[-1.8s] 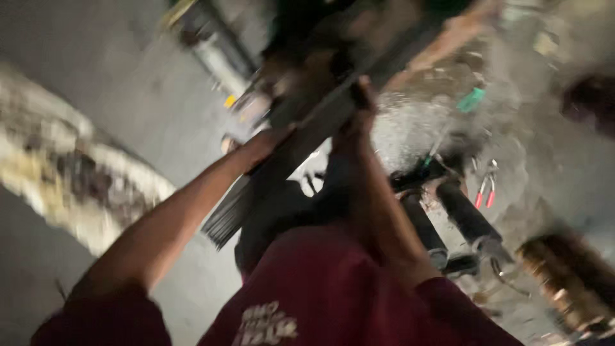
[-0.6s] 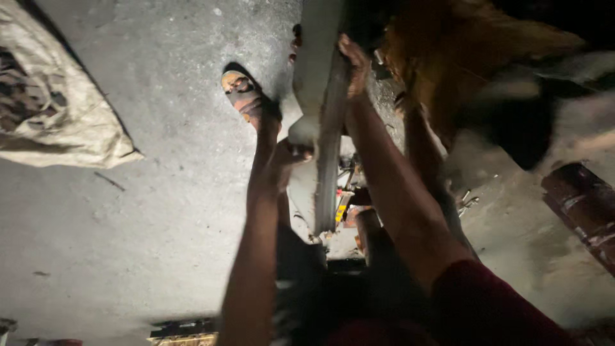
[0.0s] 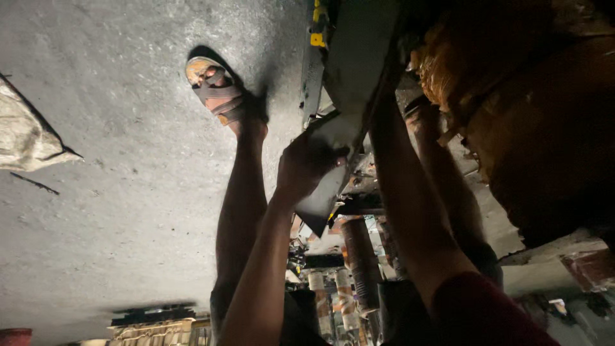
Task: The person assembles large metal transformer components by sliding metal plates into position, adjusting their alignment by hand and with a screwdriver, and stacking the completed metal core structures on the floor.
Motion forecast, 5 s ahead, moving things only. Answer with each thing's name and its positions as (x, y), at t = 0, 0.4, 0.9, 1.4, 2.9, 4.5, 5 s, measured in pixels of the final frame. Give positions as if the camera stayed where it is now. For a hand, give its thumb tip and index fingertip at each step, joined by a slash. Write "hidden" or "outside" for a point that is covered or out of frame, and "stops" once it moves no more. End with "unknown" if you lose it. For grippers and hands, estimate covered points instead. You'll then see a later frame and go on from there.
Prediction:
stack of long grey steel laminations: (357, 72) (347, 65) (345, 65) (336, 97) (385, 80) stops
left hand: (345, 161)/(330, 139) (334, 132)/(329, 127) (341, 89)/(337, 82) (342, 79)/(340, 70) (348, 133)/(343, 115) (544, 198)/(541, 185) (522, 254)/(540, 252)
right hand: (386, 27)/(378, 15) (376, 23)/(372, 12) (374, 66)/(375, 57) (358, 139)/(360, 132) (315, 240)/(317, 235) outside unknown

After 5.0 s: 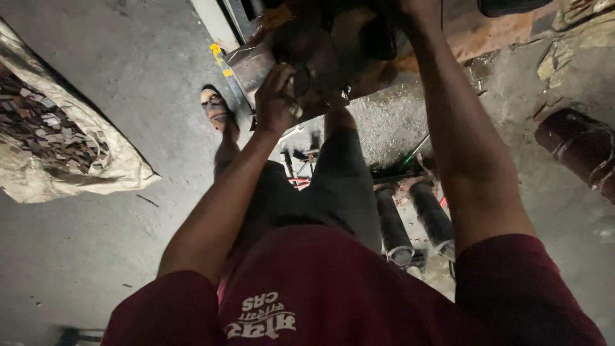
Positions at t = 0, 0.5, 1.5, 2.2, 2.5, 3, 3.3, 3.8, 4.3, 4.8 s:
dark square plate with round hole: (290, 77) (290, 77) (290, 77) (302, 73) (294, 70) (297, 63) (299, 61) (302, 62) (310, 42) outside
stained brown square plate with round hole: (380, 37) (380, 37) (380, 37) (380, 37) (399, 29) (437, 26) (505, 9) (416, 159) (434, 185) (432, 138)
left hand: (290, 81)/(291, 71) (278, 83)/(282, 76) (281, 89)/(285, 80) (263, 105)/(255, 96) (270, 105)/(264, 96) (268, 97)/(264, 85) (269, 93)/(265, 80) (279, 85)/(279, 75) (278, 78)/(273, 78) (309, 82)/(323, 80)

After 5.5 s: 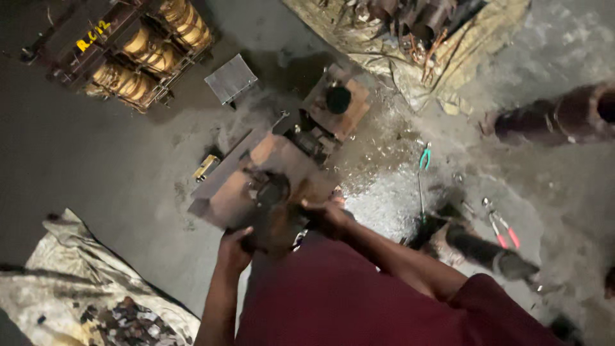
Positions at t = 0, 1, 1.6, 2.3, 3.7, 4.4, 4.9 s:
dark square plate with round hole: (235, 171) (394, 138) (417, 109) hidden hidden hidden hidden
stained brown square plate with round hole: (269, 190) (374, 153) (417, 122) hidden hidden hidden hidden
light brown square plate with round hole: (337, 100) (337, 100) (337, 100) (337, 100) (251, 192) (252, 183) (217, 216)
left hand: (251, 227)/(254, 212) (241, 263)/(245, 260) (261, 276)/(263, 272) (306, 272)/(307, 274) outside outside outside
right hand: (303, 201)/(293, 207) (408, 150)/(404, 149) (432, 121)/(428, 122) outside (269, 173)/(267, 165) (276, 159)/(274, 159) (244, 181)/(241, 179)

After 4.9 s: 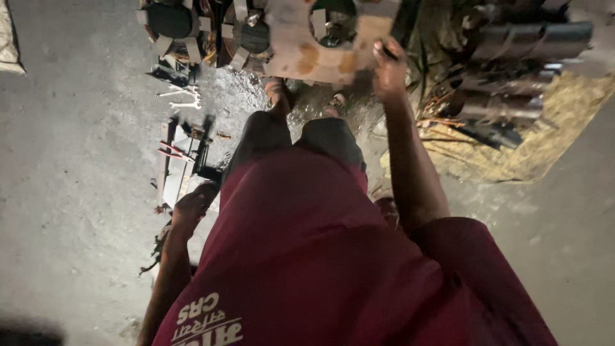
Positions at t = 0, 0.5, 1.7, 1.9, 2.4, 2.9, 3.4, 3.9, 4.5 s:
light brown square plate with round hole: (332, 24) (482, 64) hidden hidden hidden hidden hidden hidden hidden
round copper coil with spacers and lead: (334, 31) (334, 31) (334, 31) (334, 31) (334, 31) (334, 31) outside outside outside
left hand: (203, 197)/(204, 192) (226, 179)/(225, 163) (216, 183)/(222, 185) (190, 190)/(200, 189) (159, 152)/(163, 149) (124, 157)/(126, 148) (135, 127)/(137, 123) (215, 91)/(217, 92) (278, 31)/(263, 24)
right hand: (380, 50)/(381, 44) (425, 103)/(430, 104) (365, 141)/(364, 143) (379, 126)/(377, 128) (309, 80)/(310, 79) (309, 56)/(312, 51) (307, 54)/(313, 48) (304, 40)/(305, 40) (300, 31)/(309, 27)

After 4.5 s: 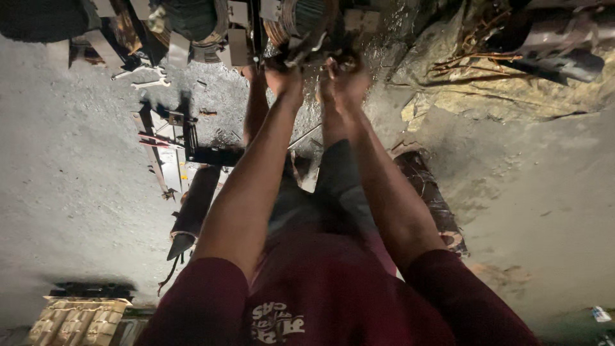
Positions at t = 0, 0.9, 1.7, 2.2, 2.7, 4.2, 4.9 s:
round copper coil with spacers and lead: (309, 23) (309, 34) (309, 27) (311, 30) (299, 47) (291, 38) (315, 23)
left hand: (299, 59)/(278, 50) (297, 70)/(289, 63) (295, 86)/(268, 75) (290, 70)/(273, 51) (293, 74)/(287, 67) (267, 54)/(291, 80) (293, 46)/(292, 52)
right hand: (330, 63)/(341, 53) (322, 70)/(344, 51) (324, 69)/(351, 45) (316, 74)/(339, 45) (319, 74)/(344, 49) (320, 68)/(335, 60) (328, 63)/(337, 50)

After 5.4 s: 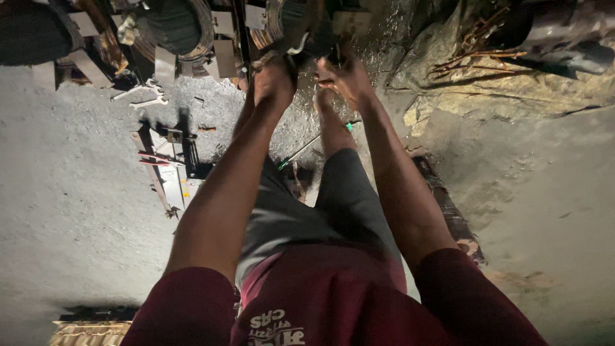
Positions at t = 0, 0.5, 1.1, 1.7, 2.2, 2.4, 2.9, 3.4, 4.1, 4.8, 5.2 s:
round copper coil with spacers and lead: (300, 25) (299, 29) (296, 27) (301, 32) (297, 29) (293, 27) (305, 31) (301, 30) (298, 25) (291, 18) (290, 17)
left hand: (289, 61)/(284, 65) (284, 59)/(278, 59) (283, 66)/(271, 57) (285, 71)/(276, 66) (288, 54)/(282, 42) (291, 63)/(285, 55) (291, 69)/(287, 67) (286, 70)/(276, 62) (282, 75)/(272, 59) (278, 70)/(268, 55) (282, 63)/(264, 52)
right hand: (320, 67)/(330, 40) (328, 51)/(323, 51) (309, 69)/(320, 51) (318, 68)/(326, 54) (330, 76)/(338, 67) (338, 70)/(340, 67) (331, 68)/(333, 61) (322, 64)/(321, 56) (320, 70)/(323, 56) (327, 69)/(329, 59) (328, 65)/(331, 61)

